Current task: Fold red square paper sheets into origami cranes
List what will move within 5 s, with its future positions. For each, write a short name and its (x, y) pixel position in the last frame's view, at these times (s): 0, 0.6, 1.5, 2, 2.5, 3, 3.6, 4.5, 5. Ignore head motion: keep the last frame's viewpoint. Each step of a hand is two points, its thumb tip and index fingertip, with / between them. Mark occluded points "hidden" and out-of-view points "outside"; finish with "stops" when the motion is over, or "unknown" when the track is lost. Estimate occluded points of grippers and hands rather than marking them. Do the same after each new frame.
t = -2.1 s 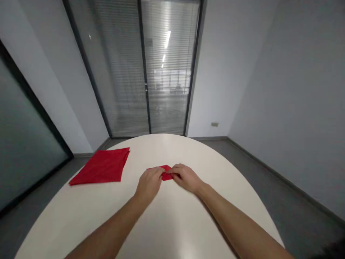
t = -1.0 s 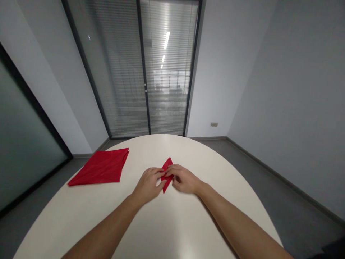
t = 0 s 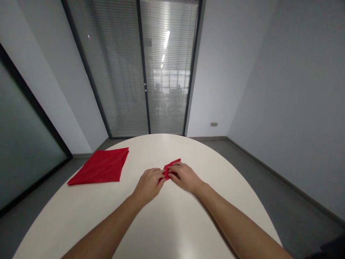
left hand: (165, 178)/(168, 179) (161, 177)/(166, 177) (160, 178)/(164, 170) (159, 176)/(157, 165) (165, 182)/(167, 169) (164, 180)/(168, 170) (160, 176)/(165, 173) (159, 178)/(164, 172) (158, 174)/(163, 173)

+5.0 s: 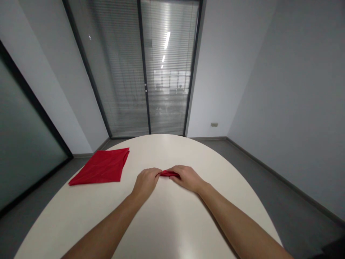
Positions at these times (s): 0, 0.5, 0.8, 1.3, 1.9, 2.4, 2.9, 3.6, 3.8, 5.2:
left hand: (158, 174)/(163, 173) (161, 174)/(164, 174) (158, 172)/(162, 172) (163, 176)/(163, 174) (160, 173)/(162, 174) (160, 175)/(157, 179) (163, 179)/(168, 177) (163, 177)/(166, 176) (162, 177)/(164, 177) (167, 183)/(172, 181)
right hand: (171, 177)/(166, 172) (174, 172)/(169, 170) (171, 181)/(167, 169) (174, 171)/(169, 171) (173, 168)/(173, 170) (174, 170)/(176, 172) (174, 170)/(172, 167) (169, 177)/(165, 175) (171, 175)/(167, 175) (172, 174)/(169, 170)

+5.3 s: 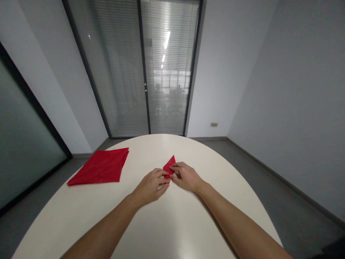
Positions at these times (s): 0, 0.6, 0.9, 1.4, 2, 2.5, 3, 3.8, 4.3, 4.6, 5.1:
left hand: (168, 184)/(173, 183) (168, 189)/(167, 198) (163, 179)/(169, 178) (161, 181)/(170, 177) (165, 180)/(168, 178) (165, 178)/(167, 180) (163, 177)/(166, 176) (165, 178)/(168, 178) (162, 181)/(168, 171) (162, 180)/(168, 173) (164, 180)/(171, 176)
right hand: (172, 175)/(169, 169) (170, 181)/(168, 168) (169, 184)/(167, 168) (171, 183)/(163, 172) (169, 181)/(165, 176) (169, 178)/(167, 180) (171, 176)/(164, 175) (170, 177)/(166, 178) (166, 185)/(167, 167) (170, 175)/(171, 166) (170, 178)/(166, 177)

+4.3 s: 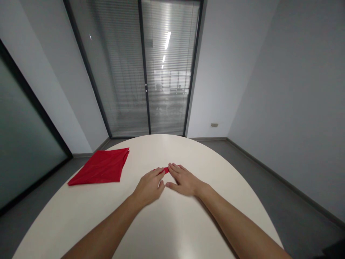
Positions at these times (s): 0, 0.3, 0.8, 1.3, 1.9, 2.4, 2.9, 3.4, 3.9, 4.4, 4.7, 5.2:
partly folded red origami paper: (166, 170) (167, 170) (166, 175) (166, 176) (167, 177) (166, 177) (166, 179) (166, 179) (167, 177) stops
left hand: (162, 181)/(168, 171) (162, 180)/(168, 173) (164, 180)/(171, 177) (165, 180)/(167, 180) (165, 178)/(167, 180) (163, 178)/(165, 179) (161, 177)/(164, 179) (162, 178)/(165, 178) (162, 177)/(165, 177) (162, 176)/(165, 176) (160, 175)/(164, 177) (161, 179)/(164, 179)
right hand: (166, 185)/(167, 167) (170, 175)/(171, 166) (170, 178)/(166, 177) (169, 179)/(167, 179) (169, 177)/(167, 178) (168, 177)/(166, 178) (171, 177)/(165, 177) (170, 178)/(167, 178) (167, 179)/(167, 177) (174, 177)/(166, 174) stops

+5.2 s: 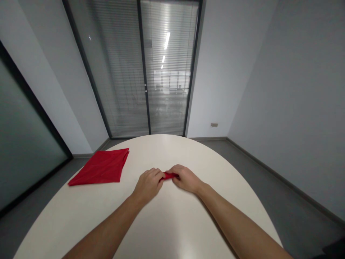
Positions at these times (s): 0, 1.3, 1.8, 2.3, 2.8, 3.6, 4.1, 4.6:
left hand: (161, 178)/(164, 179) (160, 176)/(164, 176) (165, 179)/(167, 180) (165, 182)/(169, 177) (165, 185)/(171, 178) (167, 185)/(169, 174) (161, 178)/(166, 177) (162, 176)/(164, 174)
right hand: (176, 178)/(166, 174) (170, 176)/(163, 175) (170, 175)/(165, 176) (176, 173)/(168, 174) (169, 180)/(165, 173) (170, 179)/(166, 176) (173, 179)/(170, 179) (167, 177)/(170, 180)

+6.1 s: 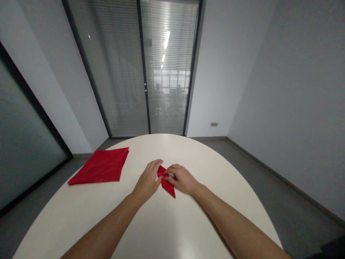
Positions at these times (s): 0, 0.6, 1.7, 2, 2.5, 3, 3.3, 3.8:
partly folded red origami paper: (166, 181) (167, 179) (165, 179) (166, 179) (167, 174) (165, 170) (163, 166) (167, 174)
left hand: (161, 175)/(164, 163) (162, 177)/(165, 175) (160, 176)/(164, 174) (162, 177)/(165, 175) (159, 176)/(166, 171) (158, 171)/(163, 169) (159, 167)/(156, 164) (163, 171)/(164, 170)
right hand: (166, 178)/(163, 176) (168, 176)/(164, 172) (169, 174)/(163, 171) (170, 174)/(165, 173) (170, 169)/(168, 169) (169, 171)/(165, 168) (165, 170)/(163, 168) (166, 171)/(165, 172)

